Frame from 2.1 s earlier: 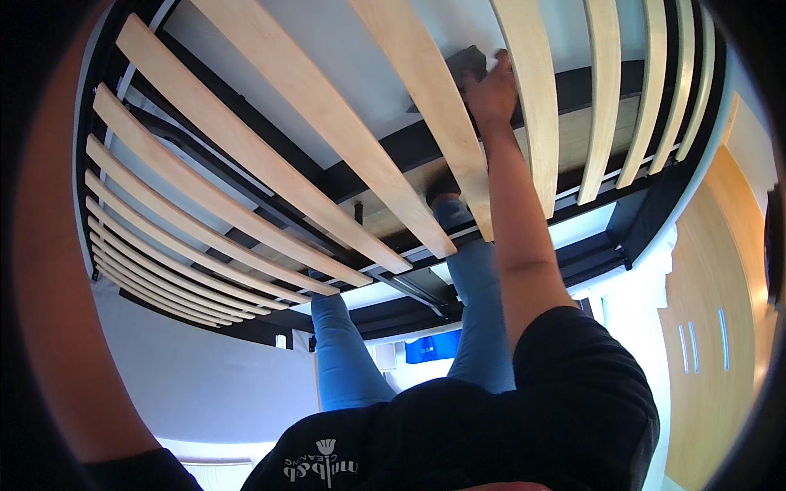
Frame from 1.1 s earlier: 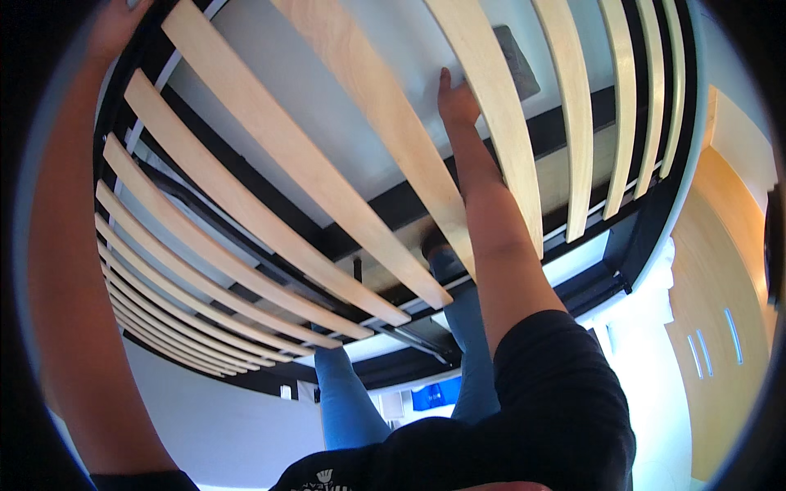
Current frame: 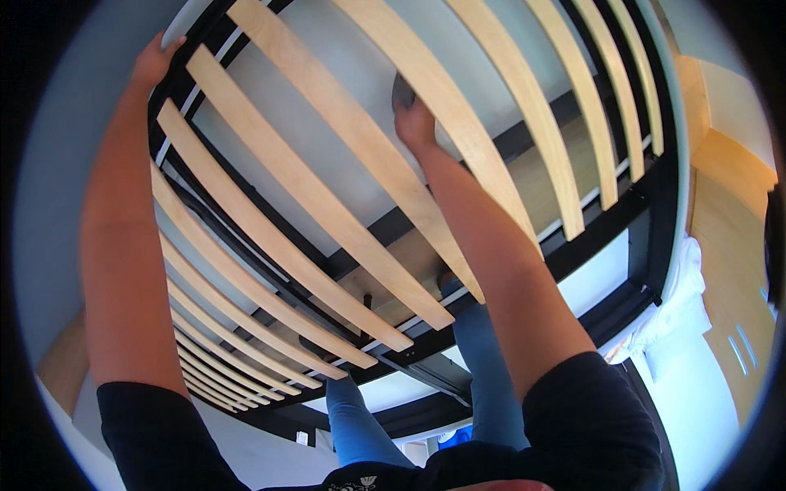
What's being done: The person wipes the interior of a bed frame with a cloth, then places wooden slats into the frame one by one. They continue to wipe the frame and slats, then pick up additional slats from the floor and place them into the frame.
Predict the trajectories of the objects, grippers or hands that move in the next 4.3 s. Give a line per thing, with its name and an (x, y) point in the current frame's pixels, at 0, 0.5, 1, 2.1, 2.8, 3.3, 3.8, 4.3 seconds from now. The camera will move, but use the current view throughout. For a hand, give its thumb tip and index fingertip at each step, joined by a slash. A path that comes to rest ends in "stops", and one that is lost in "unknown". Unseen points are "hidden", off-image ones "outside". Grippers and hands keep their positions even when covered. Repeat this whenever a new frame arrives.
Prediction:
grey cleaning cloth: (403, 91) (421, 128) (380, 53) (587, 258) hidden hidden hidden hidden
left hand: (184, 36)/(166, 29) (188, 34)/(163, 23) (186, 57)/(158, 34) (247, 322)/(236, 283) (259, 483)/(251, 468) (361, 398)/(356, 379) (503, 349)/(498, 333) (602, 222)/(597, 207)
right hand: (394, 101)/(413, 78) (416, 140)/(417, 131) (376, 64)/(383, 46) (587, 275)/(613, 246) unknown

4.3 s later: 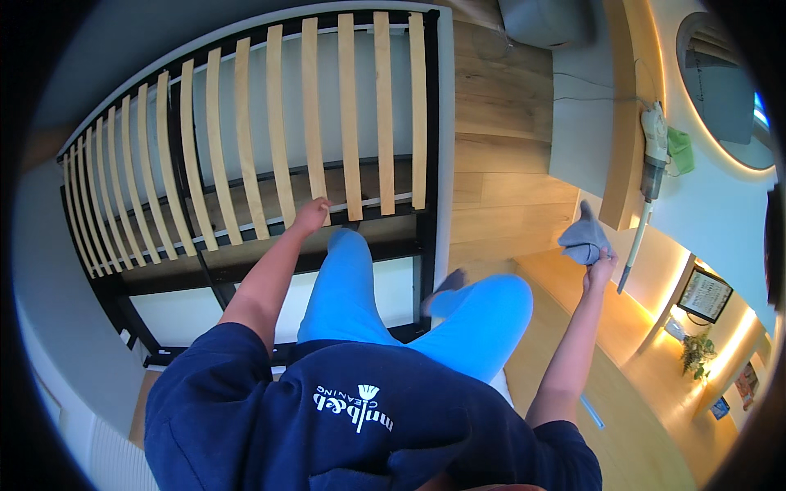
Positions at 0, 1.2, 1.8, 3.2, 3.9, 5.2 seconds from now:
grey cleaning cloth: (586, 237) (468, 146) (439, 111) hidden (379, 174) (381, 221)
left hand: (325, 209)/(329, 204) (426, 162)/(409, 155) (427, 173)/(409, 162) (406, 194)/(405, 189) (413, 200)/(412, 195) (324, 228)/(324, 225)
right hand: (604, 247)/(606, 245) (485, 153)/(482, 144) (458, 124)/(451, 109) (378, 153)/(382, 142) (359, 167)/(355, 163) (390, 211)/(379, 220)

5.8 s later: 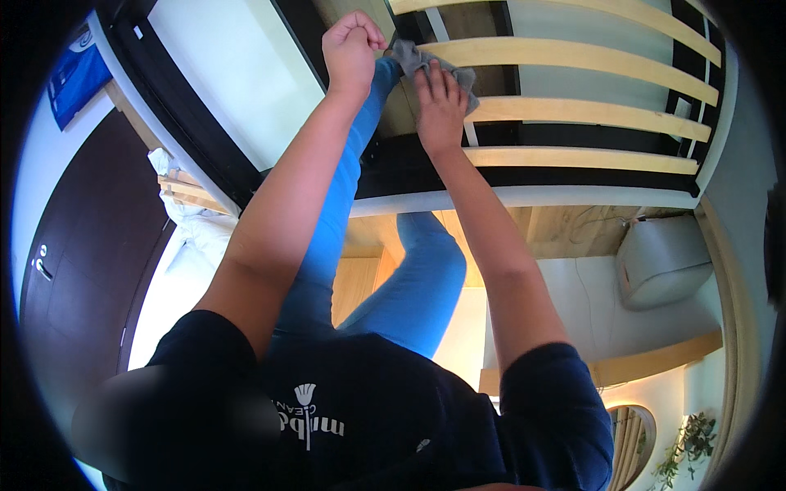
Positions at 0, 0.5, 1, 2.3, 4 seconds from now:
grey cleaning cloth: (430, 71) (420, 117) (442, 152) (545, 324) (545, 293)
left hand: (367, 34)/(374, 37) (349, 136)/(353, 146) (369, 147)/(375, 156) (218, 131)/(226, 133) outside
right hand: (415, 100)/(413, 91) (416, 130)/(415, 110) (443, 166)/(454, 158) (536, 325)/(555, 319) (530, 305)/(554, 295)

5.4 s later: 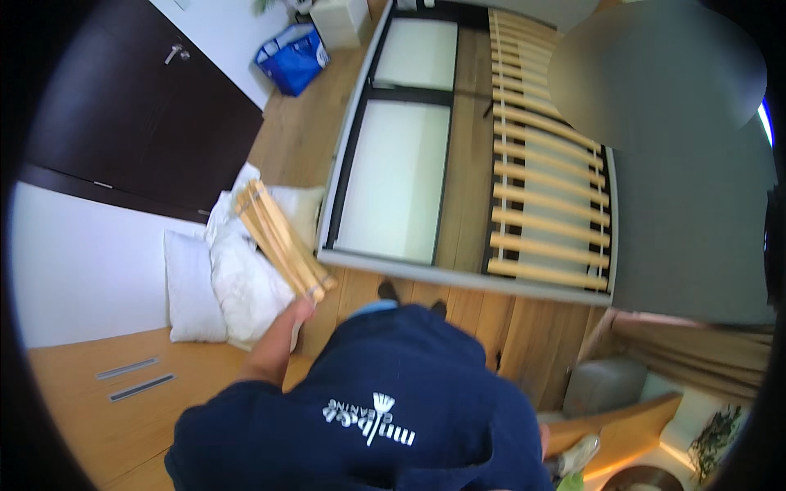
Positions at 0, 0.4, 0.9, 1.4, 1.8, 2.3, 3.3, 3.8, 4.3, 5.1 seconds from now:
strapped set of wooden slats: (282, 241) (282, 241) (282, 241) (282, 241) (280, 246) (252, 241) (165, 255) (168, 246) (181, 233) (147, 221)
left hand: (316, 309)/(312, 312) (328, 339)/(322, 347) (284, 344)/(288, 344) (323, 331)/(308, 338) (308, 343)/(296, 355) (315, 337)/(310, 347) (168, 237)/(162, 234) (163, 243)/(161, 234) (145, 250)/(140, 234) (116, 260)/(104, 247)
right hand: (531, 424)/(528, 421) (557, 316)/(559, 323) (430, 271)/(435, 269) (311, 255)/(316, 251) (288, 250)/(300, 237) (260, 250)/(262, 243) (157, 215)/(159, 211) (163, 222)/(172, 206) (168, 225)/(180, 209) (139, 194)/(140, 195)

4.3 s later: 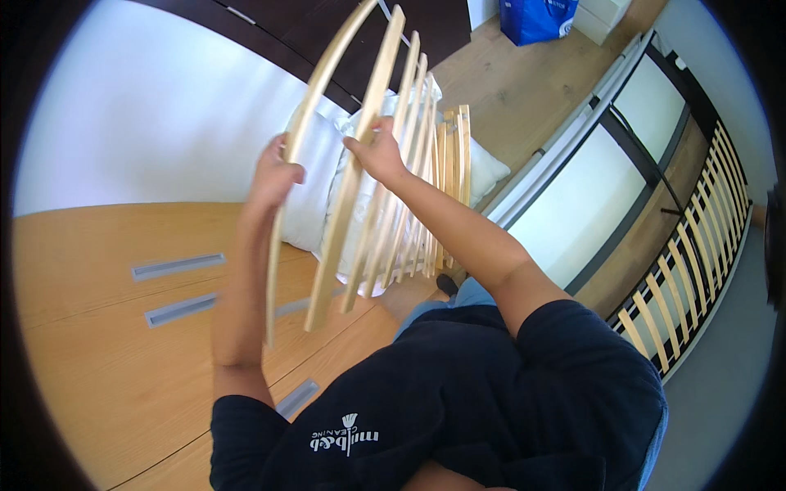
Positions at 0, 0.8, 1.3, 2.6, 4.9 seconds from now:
strapped set of wooden slats: (381, 184) (362, 185) (391, 183) (347, 208) hidden
left hand: (300, 174)/(295, 135) (250, 210)/(227, 174) (347, 264)/(341, 223) (98, 250)/(110, 205) unknown
right hand: (348, 142)/(377, 127) (365, 120)/(350, 106) (408, 165)/(406, 147) (413, 191)/(422, 198) unknown

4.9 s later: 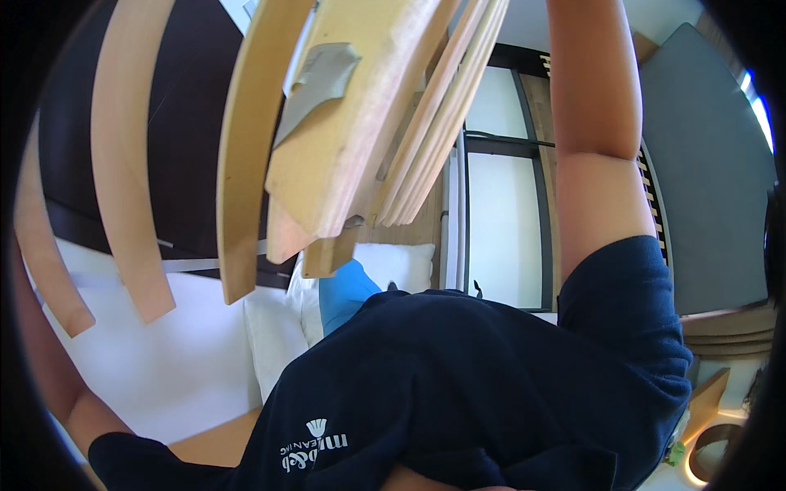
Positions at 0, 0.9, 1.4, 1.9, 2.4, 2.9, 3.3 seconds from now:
strapped set of wooden slats: hidden (485, 69) (540, 40) (596, 61) (629, 70) (594, 132) (591, 113)

